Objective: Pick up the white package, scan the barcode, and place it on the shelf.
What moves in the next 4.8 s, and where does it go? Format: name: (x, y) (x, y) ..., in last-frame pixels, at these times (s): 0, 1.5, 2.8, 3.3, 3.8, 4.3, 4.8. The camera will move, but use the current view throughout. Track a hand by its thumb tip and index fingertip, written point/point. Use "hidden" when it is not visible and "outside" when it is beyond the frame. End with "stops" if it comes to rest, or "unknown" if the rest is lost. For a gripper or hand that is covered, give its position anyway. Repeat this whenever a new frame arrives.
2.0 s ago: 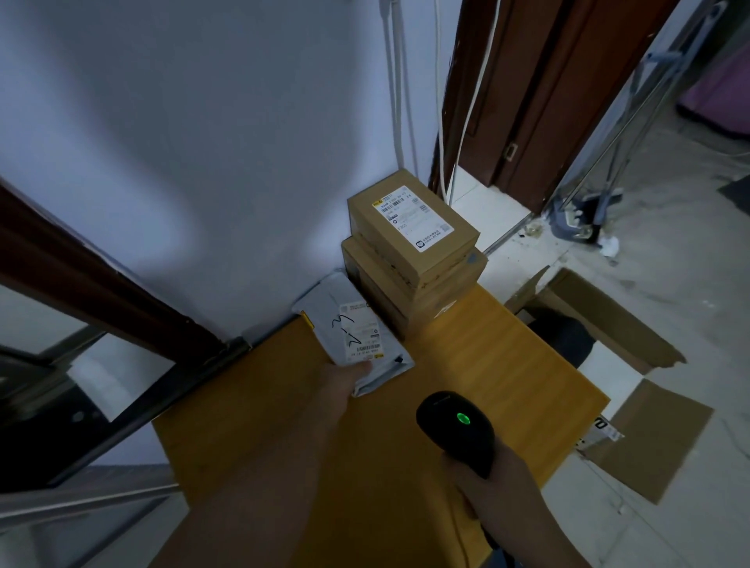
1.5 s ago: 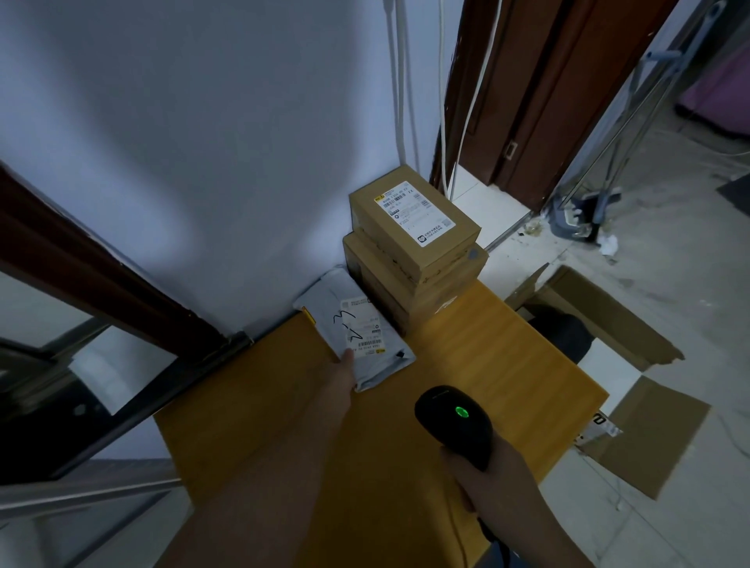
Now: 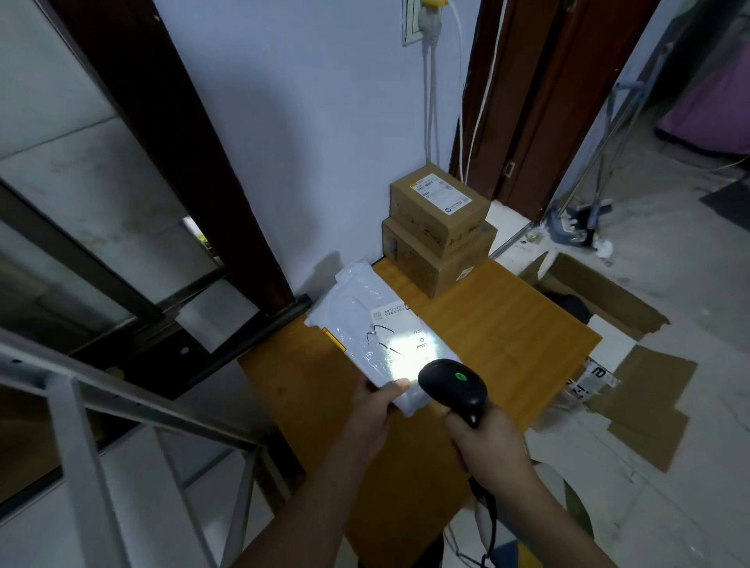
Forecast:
white plastic mailer package: (377, 335) (444, 424) outside outside outside outside outside
black handheld barcode scanner: (455, 389) (618, 540) hidden hidden outside outside outside
left hand: (408, 384)/(397, 360) (539, 521)/(492, 477) outside outside outside outside outside
right hand: (446, 416)/(454, 426) outside unknown

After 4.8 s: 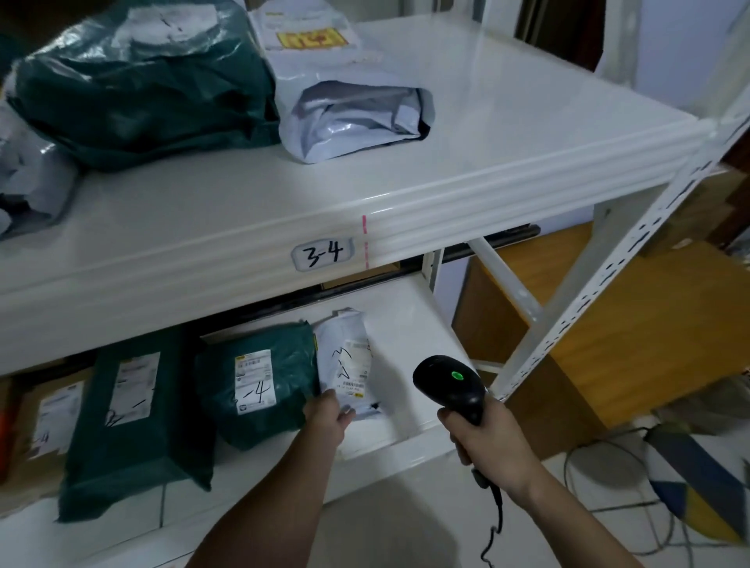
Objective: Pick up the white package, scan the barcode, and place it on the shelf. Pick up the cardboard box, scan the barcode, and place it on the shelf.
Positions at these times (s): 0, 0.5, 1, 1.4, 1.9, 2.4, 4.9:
plain cardboard box with white label: (687, 178) (687, 178) (687, 178) (687, 178) (687, 178) (687, 178) outside
black handheld barcode scanner: (451, 386) (562, 392) outside outside outside outside outside
left hand: (337, 393)/(331, 398) (448, 400)/(439, 412) (703, 417)/(667, 415) outside/(739, 350) outside/(726, 297) outside/(729, 276) outside/(729, 269)
right hand: (444, 415)/(450, 418) (563, 423)/(570, 427) outside outside outside outside outside

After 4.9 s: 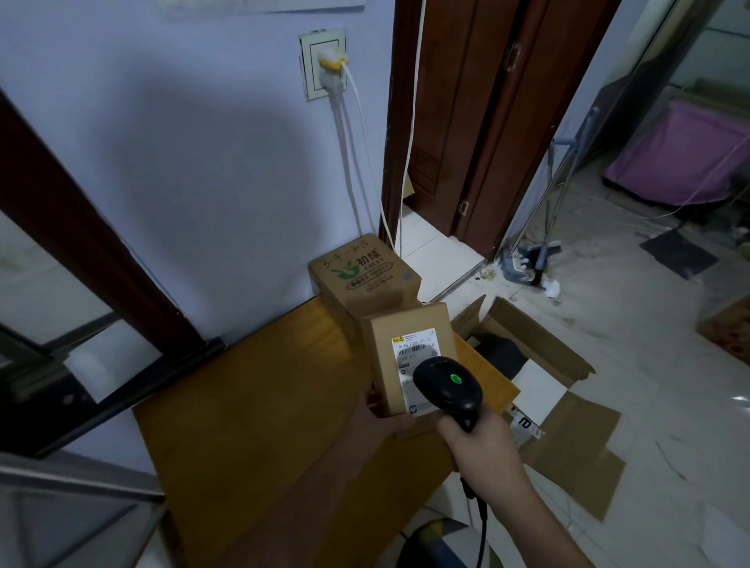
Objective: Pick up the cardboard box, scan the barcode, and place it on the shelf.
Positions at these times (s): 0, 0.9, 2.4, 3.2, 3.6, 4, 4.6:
plain cardboard box with white label: (412, 363) (413, 377) outside hidden hidden hidden hidden
black handheld barcode scanner: (450, 389) (441, 401) outside hidden hidden hidden hidden
left hand: (414, 428)/(385, 389) (417, 448)/(387, 408) outside unknown
right hand: (438, 421)/(449, 432) (426, 431)/(431, 438) outside unknown

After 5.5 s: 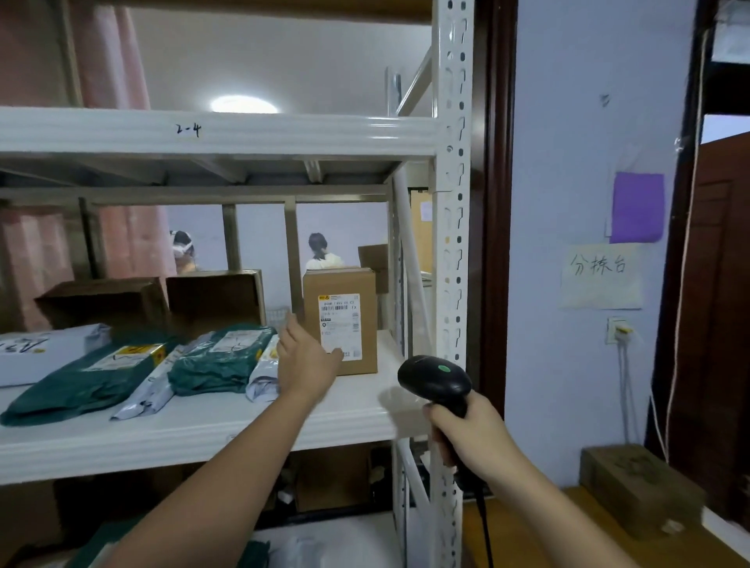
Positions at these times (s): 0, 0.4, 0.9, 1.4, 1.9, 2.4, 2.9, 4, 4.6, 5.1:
cardboard box with green logo: (640, 487) (640, 487) (640, 487) (640, 487) (640, 487) (640, 487) (639, 467) (650, 510) (670, 548) (697, 532)
black handheld barcode scanner: (437, 382) (474, 428) (710, 536) outside outside (705, 474) (710, 483) (741, 523) outside outside
left hand: (338, 353)/(291, 318) (410, 404)/(385, 368) (631, 523)/(596, 474) outside/(687, 545) (684, 509)/(655, 499) (656, 486)/(627, 480) (652, 480)/(612, 500) (664, 551)/(611, 529) outside/(613, 551) (677, 514)/(617, 507)
right hand: (430, 410)/(431, 418) (464, 459)/(470, 479) outside outside outside (700, 489)/(699, 482) (706, 496)/(706, 489) (736, 537)/(741, 535) outside outside

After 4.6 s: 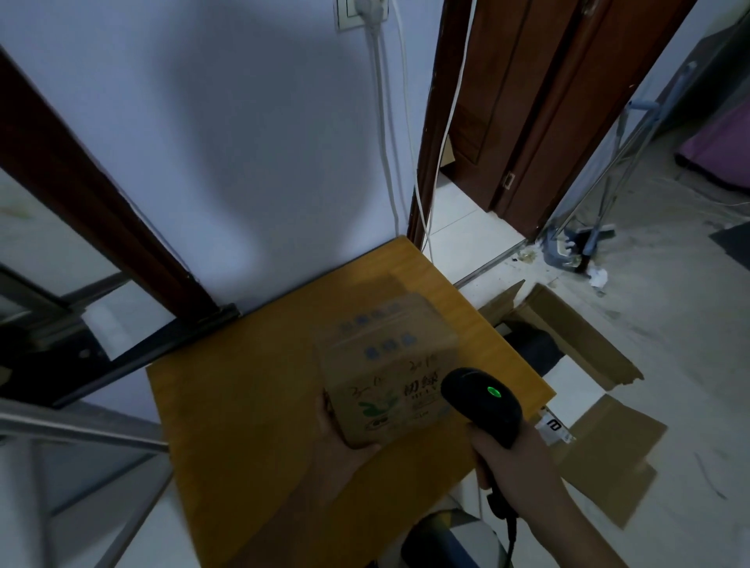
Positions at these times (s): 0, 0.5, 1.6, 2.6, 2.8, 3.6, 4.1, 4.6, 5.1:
cardboard box with green logo: (389, 369) (412, 367) (438, 430) (408, 392) (404, 390) (359, 482) outside outside hidden
black handheld barcode scanner: (484, 403) (499, 420) (506, 451) (461, 457) (455, 458) outside hidden hidden hidden
left hand: (385, 446)/(328, 387) (390, 362)/(332, 345) (410, 445)/(392, 446) (395, 452)/(344, 406) (391, 453)/(344, 407) (321, 556)/(294, 527) outside unknown
right hand: (466, 433)/(489, 465) (480, 447)/(504, 491) (490, 478)/(508, 513) (448, 491)/(464, 524) (442, 488)/(456, 534) outside unknown

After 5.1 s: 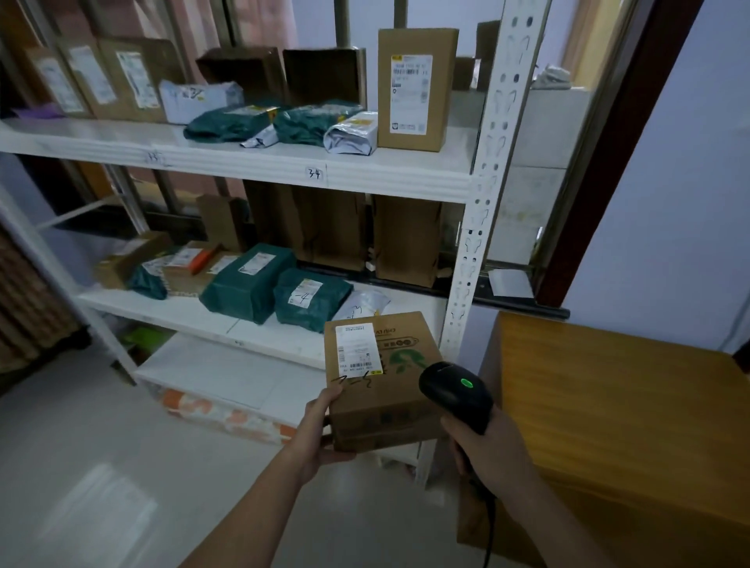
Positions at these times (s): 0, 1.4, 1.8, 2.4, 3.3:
cardboard box with green logo: (384, 378) (407, 303) stops
black handheld barcode scanner: (458, 395) (417, 323) (425, 331) (498, 339) (541, 382)
left hand: (342, 380)/(344, 394) (385, 295)/(386, 308) (379, 303)/(383, 312) (404, 322)/(409, 322) (437, 311)/(432, 311)
right hand: (444, 418)/(455, 440) (402, 335)/(407, 330) (411, 344)/(413, 342) (483, 349)/(485, 357) (534, 381)/(538, 386)

